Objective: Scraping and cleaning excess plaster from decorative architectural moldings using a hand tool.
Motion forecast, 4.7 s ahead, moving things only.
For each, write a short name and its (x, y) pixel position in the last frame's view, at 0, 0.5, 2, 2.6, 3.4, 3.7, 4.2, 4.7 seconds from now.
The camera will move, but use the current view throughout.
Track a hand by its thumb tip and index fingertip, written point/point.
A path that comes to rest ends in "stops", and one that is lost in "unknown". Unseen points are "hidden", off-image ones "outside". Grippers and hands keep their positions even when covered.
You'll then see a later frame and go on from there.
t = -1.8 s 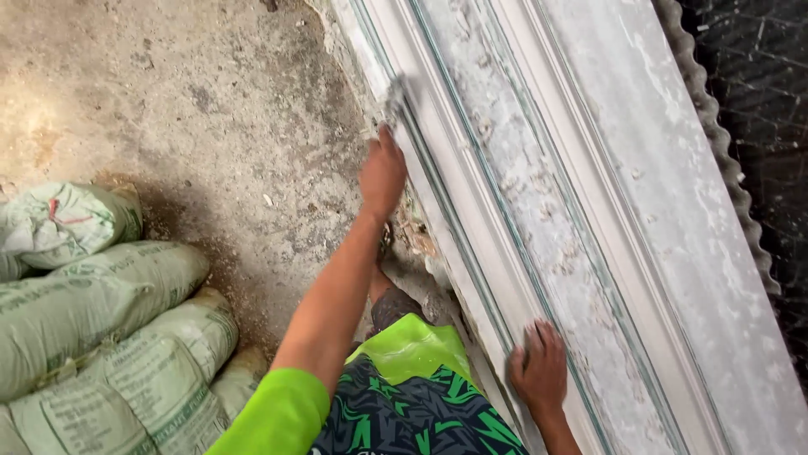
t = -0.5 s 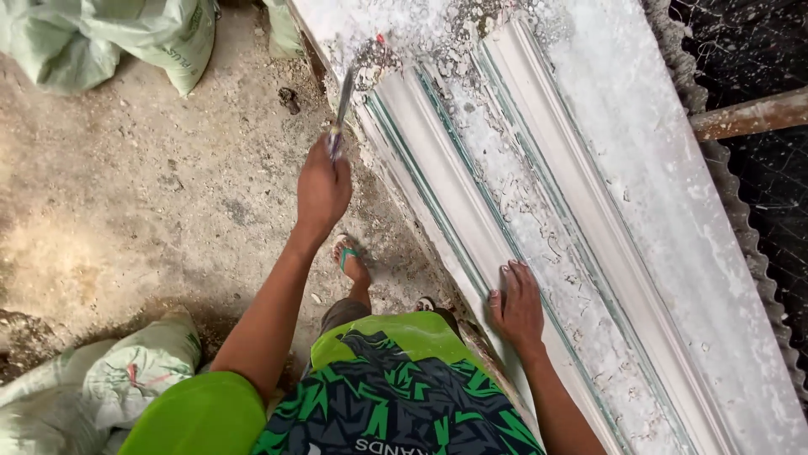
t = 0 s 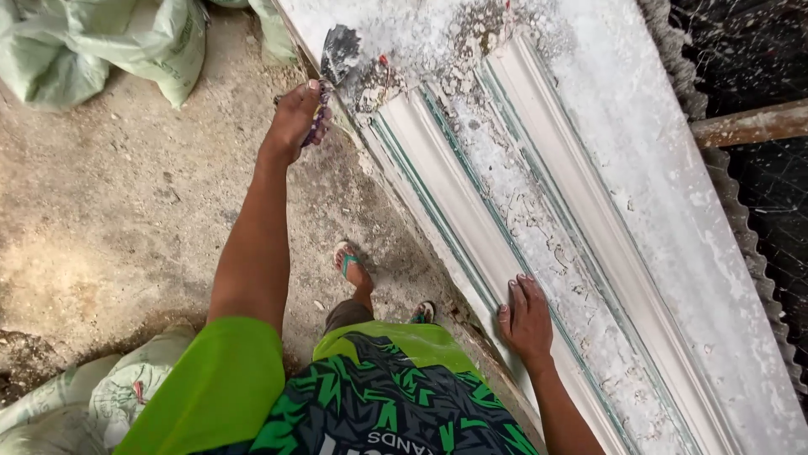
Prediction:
metal putty knife with purple handle: (330, 81) (253, 263) (433, 232) (436, 246) (413, 198) (360, 113) (394, 130) (404, 153)
left hand: (317, 83)/(322, 103) (259, 258)/(257, 283) (423, 242)/(427, 223) (423, 233)/(429, 229) (392, 189)/(402, 185) (335, 108)/(352, 90) (366, 145)/(370, 148) (380, 139)/(403, 141)
right hand: (502, 306)/(513, 283) (500, 307)/(509, 283) (436, 257)/(437, 234) (437, 265)/(443, 249) (417, 216)/(419, 201) (355, 143)/(369, 122) (415, 242)/(418, 217) (431, 343)/(417, 339)

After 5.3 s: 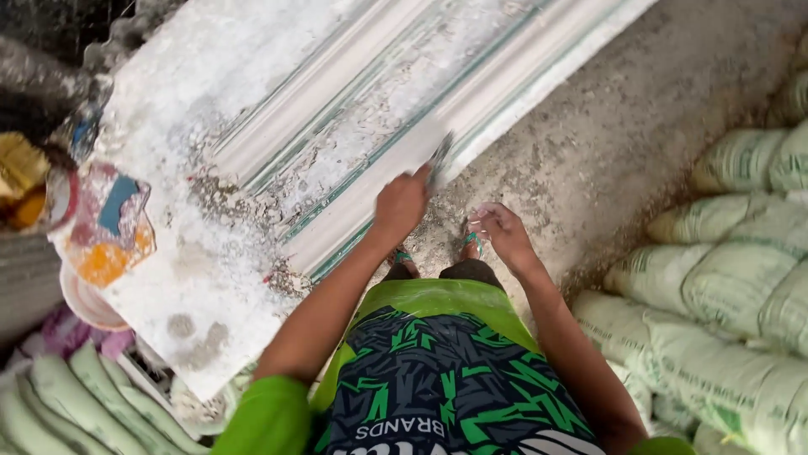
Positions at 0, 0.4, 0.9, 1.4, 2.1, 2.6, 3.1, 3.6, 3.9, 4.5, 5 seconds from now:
metal putty knife with purple handle: (434, 166) (387, 225) (493, 129) (494, 109) outside (569, 61) outside outside outside outside outside
left hand: (427, 192)/(432, 170) (354, 265)/(379, 240) (464, 162)/(486, 145) (484, 134)/(486, 116) outside (540, 91)/(564, 71) outside outside outside outside outside
right hand: (483, 213)/(477, 211) (514, 236)/(508, 230) (535, 193)/(526, 191) (606, 138)/(592, 139) (639, 57)/(622, 67) (647, 42)/(635, 46) outside outside outside outside outside

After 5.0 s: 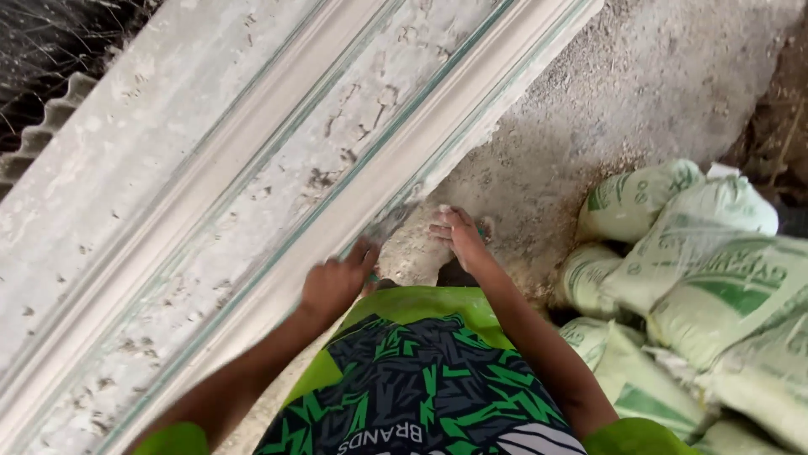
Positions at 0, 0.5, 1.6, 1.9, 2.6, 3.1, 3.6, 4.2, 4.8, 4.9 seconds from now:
metal putty knife with purple handle: (384, 229) (432, 162) (430, 157) (425, 158) (448, 129) (456, 125) (451, 130) (543, 36) (485, 117) (507, 88)
left hand: (360, 278)/(376, 247) (416, 201)/(423, 173) (417, 178)/(418, 169) (410, 177)/(412, 166) (431, 153)/(434, 144) (442, 150)/(443, 140) (436, 154)/(440, 141) (519, 71)/(527, 53) (452, 156)/(477, 132) (478, 125)/(508, 97)
right hand: (444, 211)/(446, 207) (512, 159)/(503, 159) (506, 127)/(503, 131) (515, 115)/(513, 117) (521, 92)/(528, 93) (524, 98)/(525, 98) (520, 101)/(522, 104) (544, 83)/(541, 88) (542, 82)/(538, 89) (541, 78)/(534, 82)

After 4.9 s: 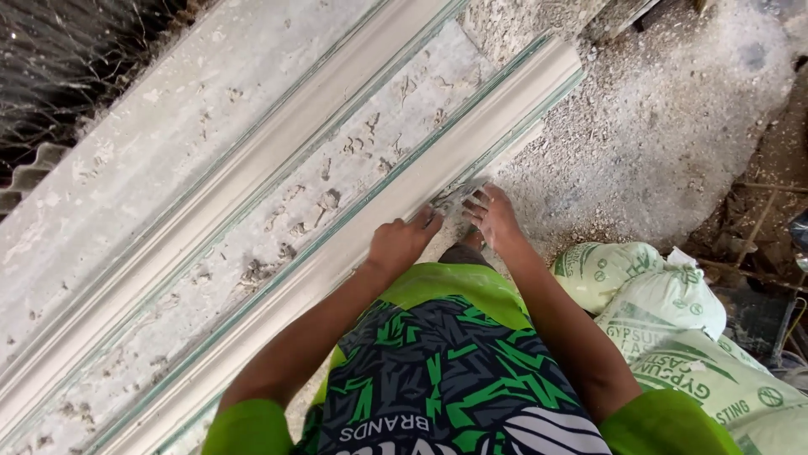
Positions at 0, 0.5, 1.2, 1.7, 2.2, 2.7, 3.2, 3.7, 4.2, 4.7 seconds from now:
metal putty knife with purple handle: (443, 205) (457, 203) (462, 191) (536, 120) (474, 161) (537, 121) (502, 92) (477, 93) (452, 145) (329, 365)
left hand: (414, 234)/(442, 214) (436, 230)/(458, 207) (427, 226)/(456, 203) (512, 156)/(534, 131) (462, 193)/(466, 171) (519, 193)/(538, 129) (487, 116)/(485, 102) (466, 116)/(458, 106) (449, 169)/(437, 161) (356, 379)/(335, 370)
right hand: (485, 187)/(484, 183) (523, 184)/(519, 183) (556, 139)/(545, 136) (575, 123)/(558, 119) (591, 98)/(571, 99) (610, 91)/(578, 86) (590, 86)/(559, 85) (581, 80)/(563, 93) (554, 125)/(559, 128) (485, 193)/(492, 213)

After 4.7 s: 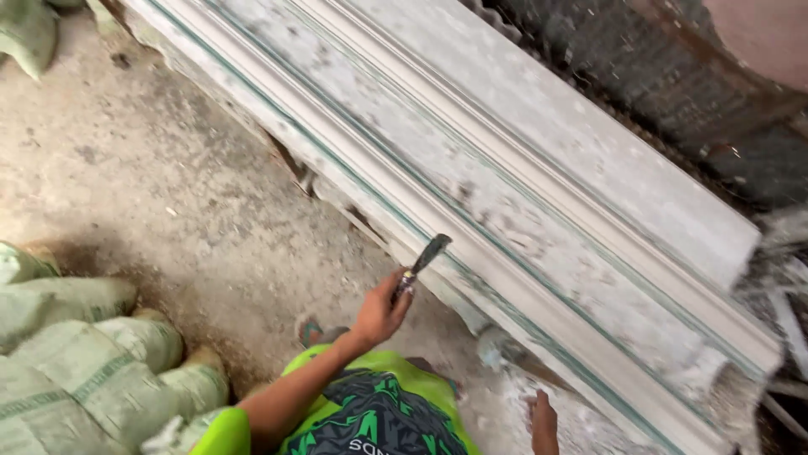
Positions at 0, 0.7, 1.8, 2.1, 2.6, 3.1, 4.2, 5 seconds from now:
metal putty knife with purple handle: (418, 265) (173, 182) outside outside outside outside outside outside
left hand: (409, 292)/(410, 271) (176, 201)/(175, 193) outside outside outside outside outside outside
right hand: (541, 388)/(519, 398) (219, 173)/(237, 193) outside outside outside outside outside outside

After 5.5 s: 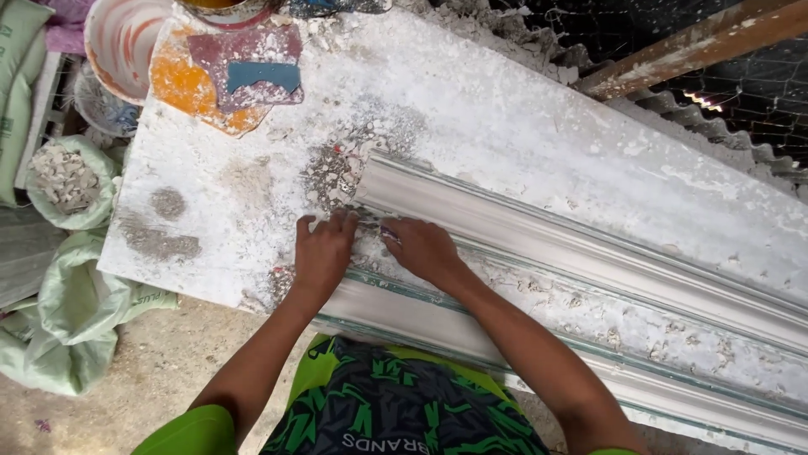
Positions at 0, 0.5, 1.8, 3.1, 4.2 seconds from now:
metal putty knife with purple handle: (370, 222) (358, 218) (415, 224) (593, 281) (714, 331)
left hand: (342, 231)/(352, 217) (328, 229)/(341, 214) (389, 230)/(400, 224) (564, 281)/(580, 281) (681, 335)/(700, 334)
right hand: (387, 238)/(384, 225) (374, 233)/(372, 218) (561, 315)/(557, 324) (569, 315)/(613, 322) (611, 327)/(625, 317)

